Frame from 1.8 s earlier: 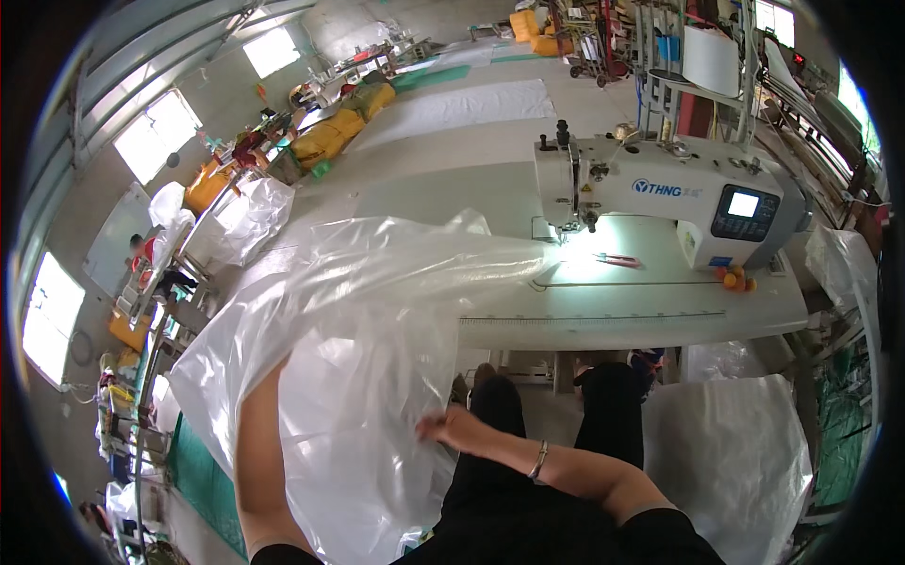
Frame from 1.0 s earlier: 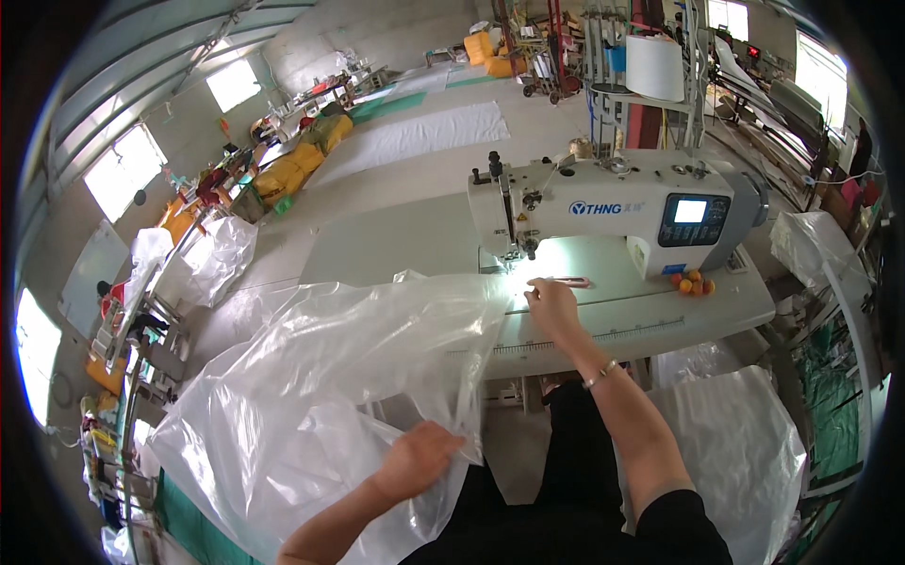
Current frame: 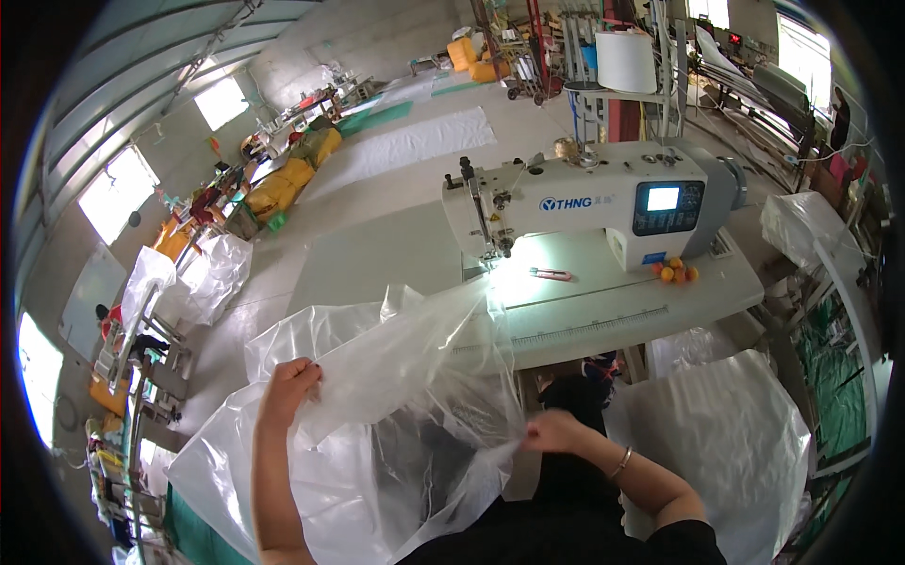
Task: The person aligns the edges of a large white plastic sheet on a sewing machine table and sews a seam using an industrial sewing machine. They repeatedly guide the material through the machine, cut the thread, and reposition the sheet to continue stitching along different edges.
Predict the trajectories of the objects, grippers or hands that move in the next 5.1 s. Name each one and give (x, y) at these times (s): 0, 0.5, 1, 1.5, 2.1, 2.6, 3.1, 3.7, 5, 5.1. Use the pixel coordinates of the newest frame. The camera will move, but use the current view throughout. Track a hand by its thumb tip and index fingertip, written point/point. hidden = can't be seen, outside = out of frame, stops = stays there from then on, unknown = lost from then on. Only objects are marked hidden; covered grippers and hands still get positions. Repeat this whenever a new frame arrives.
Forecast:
large translucent white plastic sheet: (368, 410) (381, 408) (385, 421) (407, 423) (414, 418) (410, 418) (411, 412) (393, 395) (408, 399) (408, 398)
left hand: (317, 371)/(323, 378) (380, 438)/(388, 428) (396, 479)/(395, 445) (386, 467)/(403, 457) (485, 457)/(489, 436) (524, 449)/(530, 437) (505, 438)/(520, 427) (525, 422)/(514, 424) (466, 292)/(461, 290) (480, 296)/(475, 293)
right hand: (525, 443)/(533, 438) (539, 422)/(539, 428) (473, 406)/(471, 388) (516, 495)/(508, 497) (546, 394)/(545, 399) (558, 415)/(560, 417) (537, 427)/(540, 423) (482, 360)/(466, 364) (527, 402)/(514, 414) (527, 402)/(514, 415)

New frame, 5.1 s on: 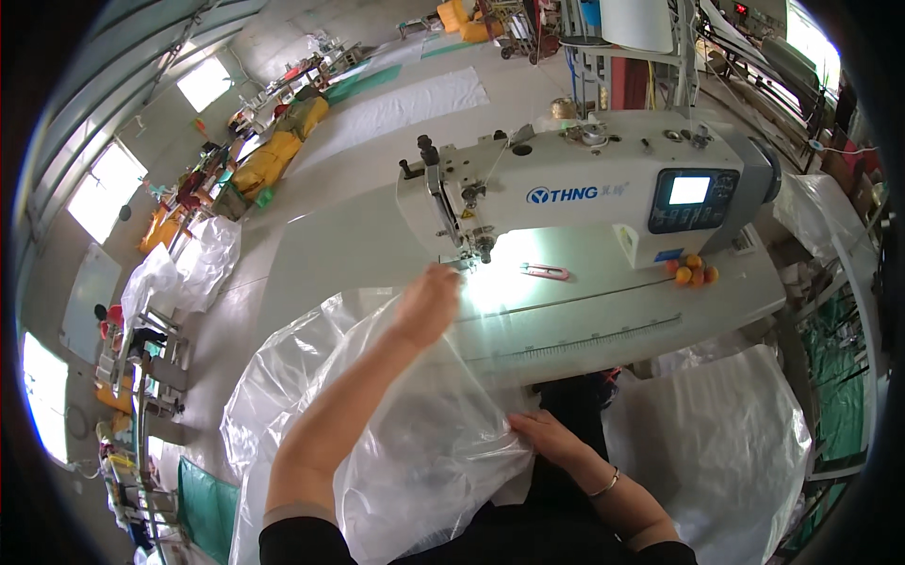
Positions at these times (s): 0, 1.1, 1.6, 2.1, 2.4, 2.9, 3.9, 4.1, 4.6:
large translucent white plastic sheet: (379, 417) (363, 412) (362, 413) (360, 415) (361, 417) (361, 417) (362, 422) (364, 420) (363, 412)
left hand: (455, 296)/(450, 291) (479, 292)/(481, 286) (478, 290)/(480, 281) (473, 289)/(480, 281) (474, 294)/(480, 287) (477, 291)/(481, 286) (479, 289)/(483, 279) (487, 296)/(487, 287) (489, 306)/(483, 299)
right hand: (511, 417)/(497, 428) (498, 268)/(508, 280) (499, 275)/(499, 276) (494, 281)/(497, 280) (494, 280)/(501, 287) (494, 289)/(500, 281) (497, 310)/(508, 308) (494, 320)/(494, 310) (499, 286)/(490, 279)

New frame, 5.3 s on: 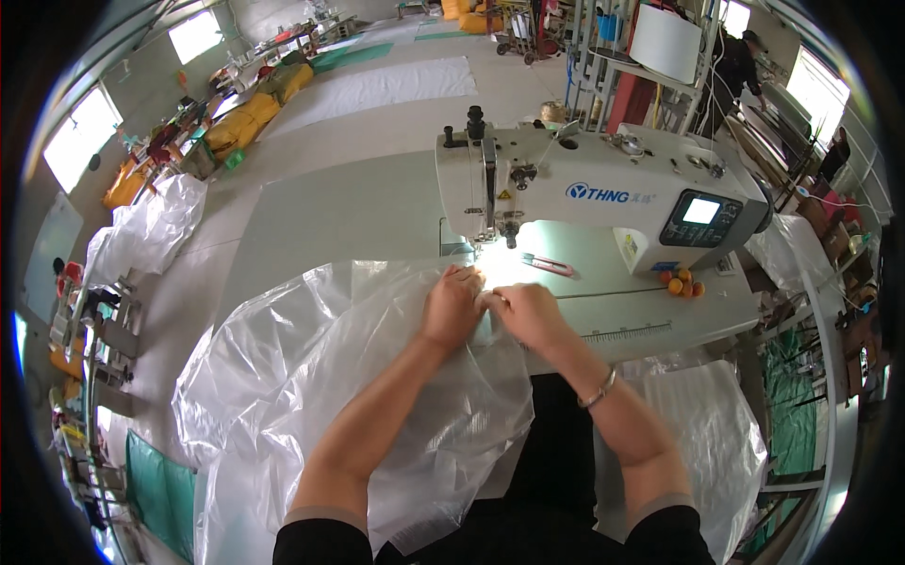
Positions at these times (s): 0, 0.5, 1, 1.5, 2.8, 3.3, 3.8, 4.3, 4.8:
large translucent white plastic sheet: (344, 398) (348, 387) (347, 387) (342, 401) (347, 464) (364, 459) (356, 445) (358, 465) (344, 447)
left hand: (490, 295)/(485, 280) (484, 289)/(472, 276) (463, 267)/(460, 238) (368, 500)/(370, 477) (305, 539)/(316, 533) (451, 504)/(457, 484) (462, 517)/(476, 486) (488, 516)/(498, 500) (488, 518)/(480, 516)
right hand: (499, 298)/(504, 302) (490, 322)/(491, 319) (478, 291)/(481, 285) (513, 421)/(521, 401) outside outside/(437, 564) (522, 436)/(518, 430) (499, 536)/(512, 531) (445, 441)/(437, 442)

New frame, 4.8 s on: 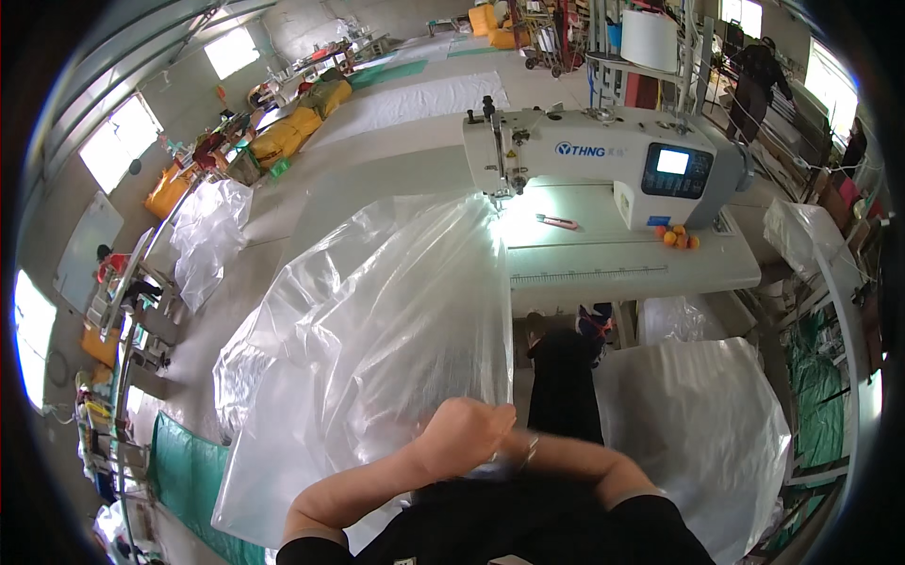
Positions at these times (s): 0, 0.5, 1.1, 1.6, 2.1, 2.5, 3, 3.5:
large translucent white plastic sheet: (375, 360) (373, 349) (365, 328) (373, 321) (379, 304) (381, 292) (374, 314) (368, 328)
left hand: (498, 428)/(491, 427) (500, 443)/(494, 439) (485, 384)/(474, 390) (512, 343)/(507, 347) (495, 282)/(504, 268) (488, 239)/(490, 237) (490, 355)/(467, 313) (385, 403)/(382, 393)
right hand: (464, 366)/(458, 369) (506, 259)/(515, 252) (503, 258)/(508, 258) (514, 291)/(516, 280) (506, 306)/(510, 281) (501, 270)/(502, 266) (526, 313)/(541, 283) (519, 352)/(524, 348)

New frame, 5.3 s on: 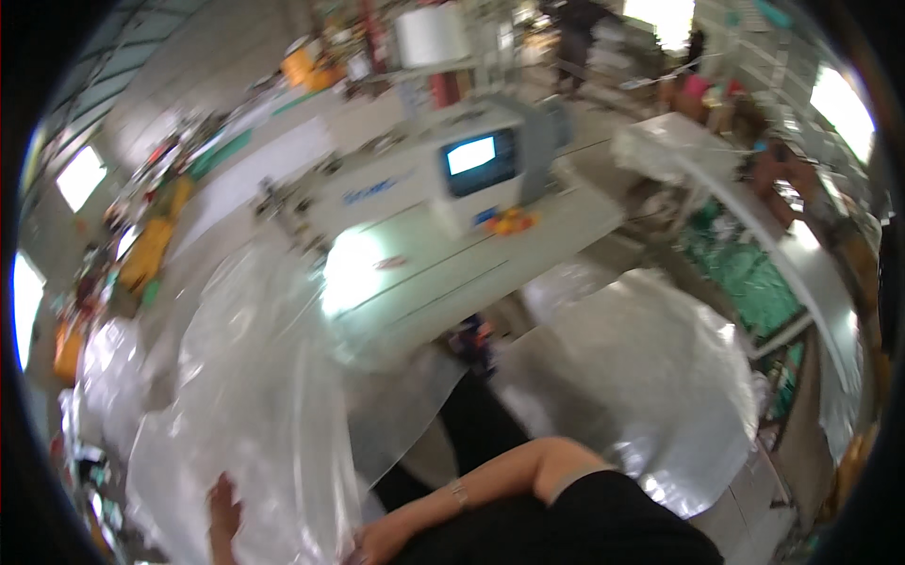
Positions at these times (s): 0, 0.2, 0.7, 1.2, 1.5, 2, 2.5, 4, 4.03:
large translucent white plastic sheet: (254, 410) (269, 432) (268, 425) (264, 431) (263, 430) (262, 432) (246, 438) (255, 404) (256, 403)
left hand: (244, 504)/(231, 483) (228, 451)/(228, 457) (348, 466)/(348, 442) (372, 455)/(366, 417) (375, 443)/(370, 416) (366, 434)/(372, 432) (351, 423)/(350, 423) (375, 397)/(372, 390) (372, 392)/(369, 386)
right hand: outside outside (426, 428)/(434, 428) (428, 388)/(447, 343) (412, 432)/(389, 415) (407, 445)/(371, 428) (378, 358)/(369, 344) (363, 312)/(364, 310) (362, 309)/(363, 307)

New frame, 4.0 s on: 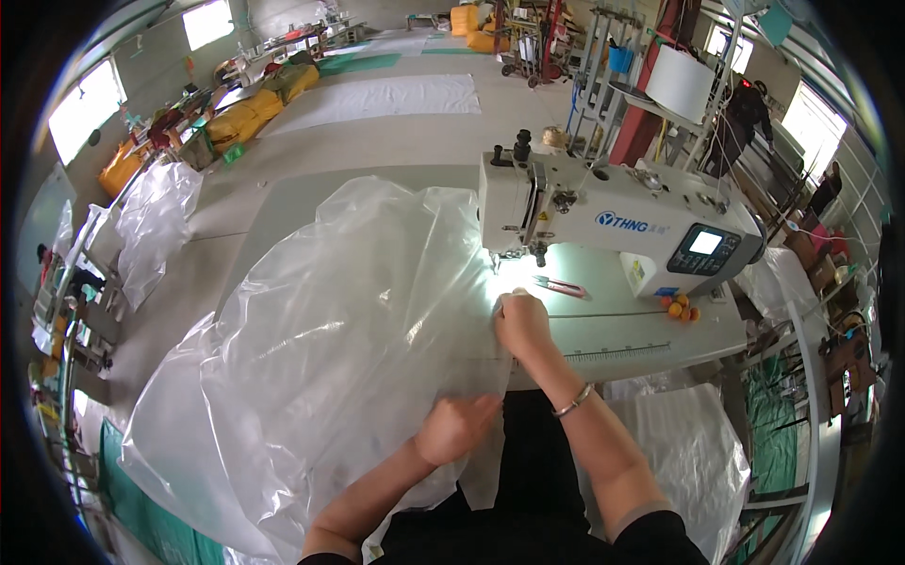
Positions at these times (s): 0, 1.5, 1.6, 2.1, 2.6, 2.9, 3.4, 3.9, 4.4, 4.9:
large translucent white plastic sheet: (337, 360) (331, 346) (325, 354) (330, 351) (332, 334) (334, 324) (326, 341) (324, 346) (331, 383) (335, 433)
left hand: (494, 415)/(494, 408) (481, 285)/(480, 274) (480, 285)/(479, 273) (497, 363)/(506, 337) (493, 360)/(500, 339) (491, 337)/(495, 314) (488, 329)/(497, 305) (464, 277)/(470, 260) (322, 371)/(336, 343) (408, 441)/(409, 431)
right hand: (505, 314)/(505, 312) (499, 328)/(500, 328) (498, 329)/(500, 319) (512, 358)/(512, 345) (510, 325)/(502, 309) (504, 306)/(499, 292) (506, 299)/(499, 285) (497, 289)/(504, 290) (507, 278)/(511, 284) (514, 274)/(521, 269)

